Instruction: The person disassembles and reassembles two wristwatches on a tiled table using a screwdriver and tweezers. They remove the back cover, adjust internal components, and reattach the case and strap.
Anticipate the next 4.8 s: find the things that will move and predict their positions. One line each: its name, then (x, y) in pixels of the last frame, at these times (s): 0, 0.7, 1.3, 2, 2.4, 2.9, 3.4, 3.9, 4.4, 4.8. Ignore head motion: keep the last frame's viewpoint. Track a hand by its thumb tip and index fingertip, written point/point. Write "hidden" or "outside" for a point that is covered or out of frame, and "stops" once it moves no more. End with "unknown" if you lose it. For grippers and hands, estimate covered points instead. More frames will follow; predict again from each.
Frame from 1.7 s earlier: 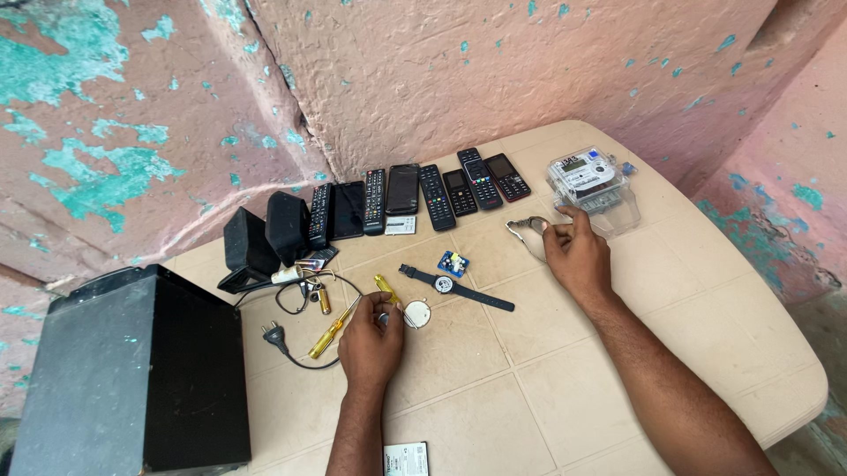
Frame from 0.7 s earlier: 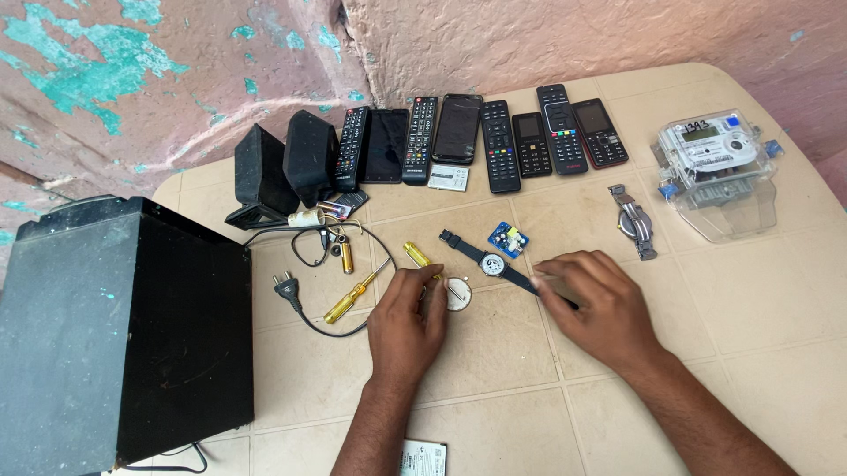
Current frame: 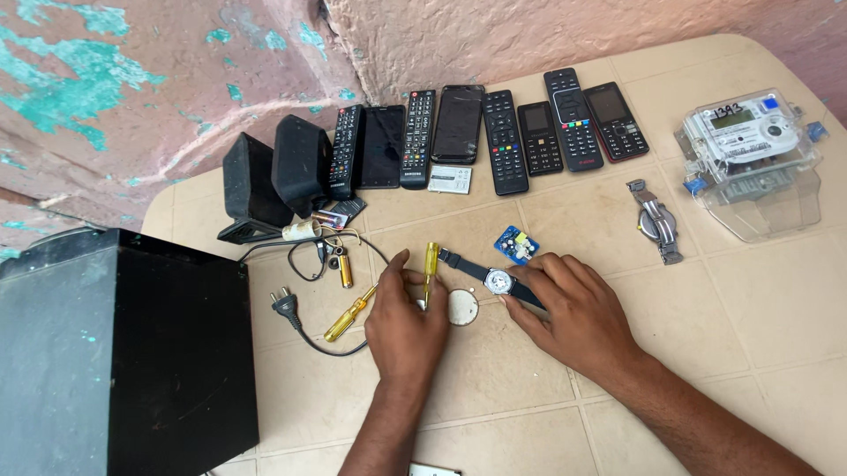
left hand: (439, 283)/(404, 252) (424, 286)/(411, 266) (429, 286)/(412, 269) (428, 284)/(410, 270) (430, 283)/(408, 266) (432, 281)/(415, 271) (480, 304)/(467, 291) (477, 303)/(469, 301) (461, 296)/(454, 291) (481, 302)/(477, 291)

